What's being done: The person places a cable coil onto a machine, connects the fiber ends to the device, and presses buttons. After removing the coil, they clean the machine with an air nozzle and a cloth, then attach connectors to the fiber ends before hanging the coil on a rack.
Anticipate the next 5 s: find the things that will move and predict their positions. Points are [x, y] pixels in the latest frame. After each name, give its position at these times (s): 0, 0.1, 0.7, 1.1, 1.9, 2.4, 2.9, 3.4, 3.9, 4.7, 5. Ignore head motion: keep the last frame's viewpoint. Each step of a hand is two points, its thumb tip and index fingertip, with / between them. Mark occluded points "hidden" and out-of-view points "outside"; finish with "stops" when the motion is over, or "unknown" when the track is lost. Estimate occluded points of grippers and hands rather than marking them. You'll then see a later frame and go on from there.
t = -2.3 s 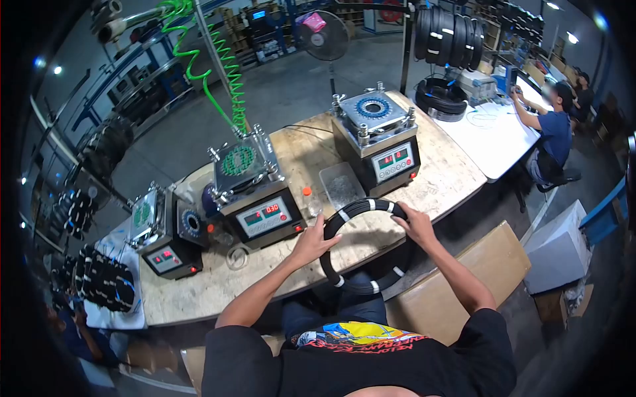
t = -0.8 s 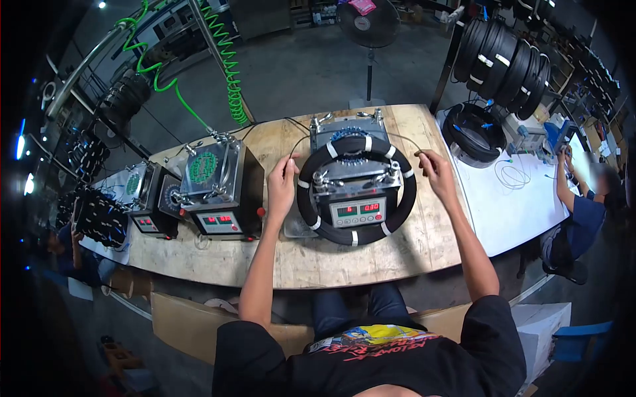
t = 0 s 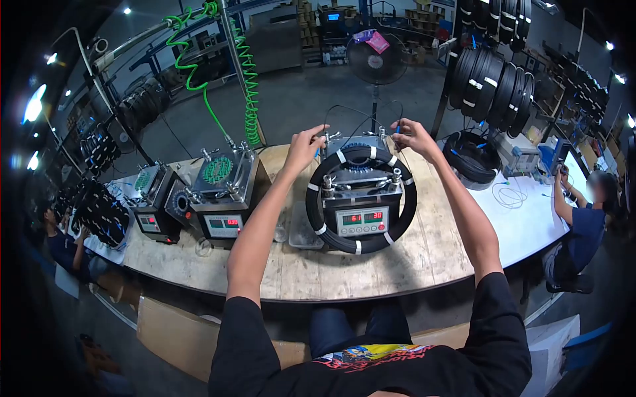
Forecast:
left hand: [324, 137]/[326, 123] [333, 133]/[334, 118] [347, 132]/[344, 117] [348, 135]/[349, 126] [348, 138]/[350, 128] [349, 138]/[348, 132] [348, 141]/[344, 141] [353, 142]/[344, 142] [354, 143]/[352, 140] stops
right hand: [394, 134]/[392, 128] [384, 134]/[382, 129] [366, 139]/[366, 136] [364, 143]/[365, 139] [361, 142]/[366, 139] [362, 140]/[368, 142] [366, 133]/[372, 141] [368, 132]/[371, 136] [377, 118]/[377, 115] [388, 125]/[384, 119] [381, 127]/[380, 127]

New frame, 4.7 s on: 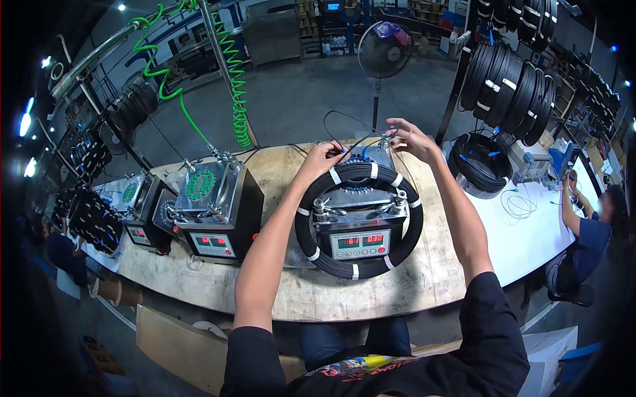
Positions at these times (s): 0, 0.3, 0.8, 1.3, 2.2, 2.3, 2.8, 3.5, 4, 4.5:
left hand: [349, 154]/[346, 156] [351, 154]/[346, 155] [350, 155]/[344, 157] [351, 155]/[347, 154] [340, 143]/[331, 137] [327, 138]/[323, 134] [306, 139]/[310, 134] [314, 140]/[304, 133] [349, 224]/[336, 213] [306, 214]/[300, 213]
right hand: [392, 132]/[388, 124] [383, 134]/[383, 133] [385, 131]/[379, 132] [389, 127]/[394, 122] [399, 177]/[398, 156] [399, 179]/[396, 157] [398, 184]/[395, 167] [398, 188]/[395, 174] [398, 195]/[396, 175] [397, 194]/[396, 176]

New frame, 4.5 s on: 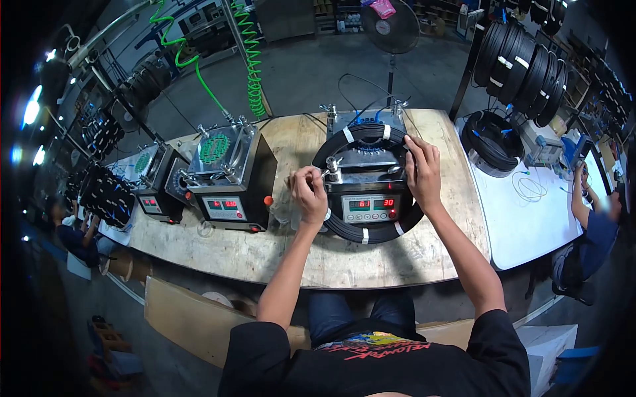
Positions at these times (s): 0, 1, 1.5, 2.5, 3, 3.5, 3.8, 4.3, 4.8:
left hand: [319, 173]/[313, 172] [316, 169]/[304, 156] [319, 168]/[315, 151] [319, 168]/[315, 156] stops
right hand: [408, 156]/[408, 137] [387, 169]/[404, 140] [425, 173]/[424, 146] [421, 189]/[433, 173] [390, 218]/[392, 189] [391, 217]/[395, 185] [442, 178]/[445, 169] [435, 156]/[426, 171] [435, 161]/[424, 168]

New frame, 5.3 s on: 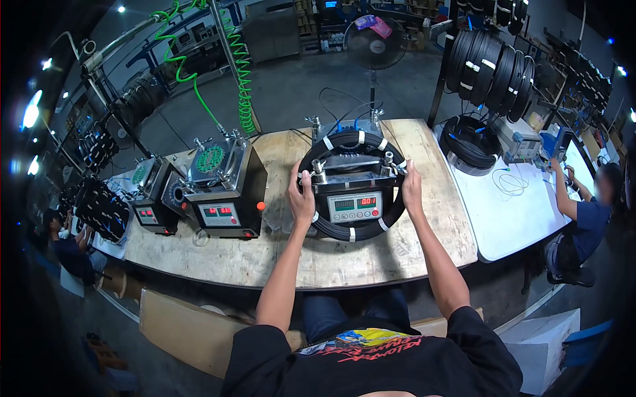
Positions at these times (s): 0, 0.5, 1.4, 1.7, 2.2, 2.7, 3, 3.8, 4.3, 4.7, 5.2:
left hand: [305, 172]/[300, 162] [305, 179]/[298, 170] [307, 175]/[302, 165] [306, 177]/[299, 167] [308, 181]/[298, 173] [313, 170]/[303, 161] [312, 173]/[300, 164] [306, 183]/[302, 178] [286, 141]/[293, 145] [303, 115]/[309, 124] [309, 118]/[306, 117]
right hand: [411, 163]/[400, 166] [407, 152]/[400, 166] [407, 147]/[396, 142] [409, 152]/[396, 145] [405, 145]/[394, 140] [408, 150]/[397, 155] [407, 148]/[393, 149] [399, 167]/[402, 169] [401, 126]/[400, 133] [377, 106]/[377, 115] [378, 107]/[379, 111]

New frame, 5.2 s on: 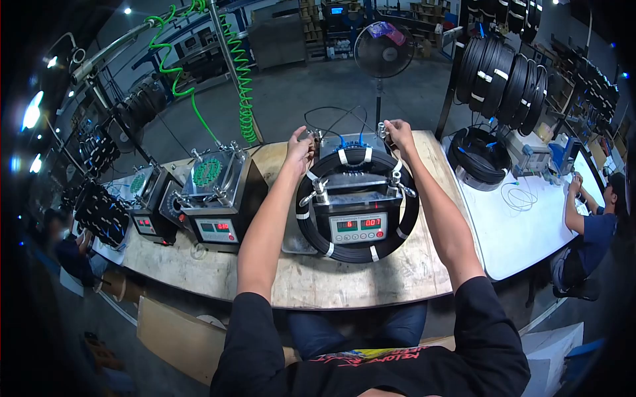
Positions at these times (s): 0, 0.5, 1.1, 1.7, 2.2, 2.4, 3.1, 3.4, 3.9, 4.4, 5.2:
left hand: [311, 131]/[309, 130] [308, 131]/[311, 134] [305, 145]/[314, 143] [292, 175]/[302, 174] [307, 205]/[305, 203] [312, 211]/[299, 202] [338, 245]/[298, 230] [332, 241]/[297, 226] [328, 237]/[298, 227] [305, 216]/[298, 202] [327, 183]/[318, 162]
right hand: [384, 120]/[385, 124] [392, 129]/[386, 129] [408, 149]/[396, 152] [421, 170]/[406, 171] [413, 196]/[408, 192] [406, 204]/[409, 197] [383, 238]/[408, 223] [387, 235]/[407, 220] [391, 234]/[407, 219] [403, 216]/[416, 198] [390, 177]/[394, 156]

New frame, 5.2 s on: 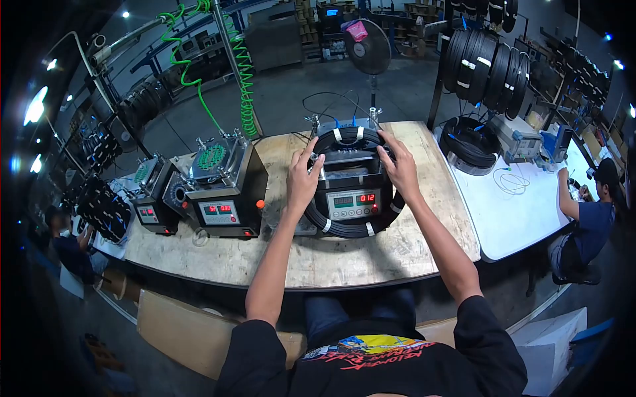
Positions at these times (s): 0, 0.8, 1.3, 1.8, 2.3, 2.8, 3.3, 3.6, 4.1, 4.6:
left hand: [323, 156]/[315, 139] [338, 129]/[325, 113] [334, 110]/[337, 102] [326, 110]/[331, 96] [327, 112]/[331, 102] [331, 134]/[332, 127] [328, 152]/[324, 134] [323, 157]/[313, 142] [311, 163]/[301, 151] [309, 177]/[295, 169]
right hand: [380, 150]/[383, 132] [356, 136]/[366, 113] [352, 112]/[352, 99] [364, 99]/[358, 86] [365, 97]/[363, 90] [375, 125]/[370, 113] [379, 149]/[380, 130] [381, 150]/[386, 133] [387, 162]/[398, 142] [396, 171]/[403, 162]

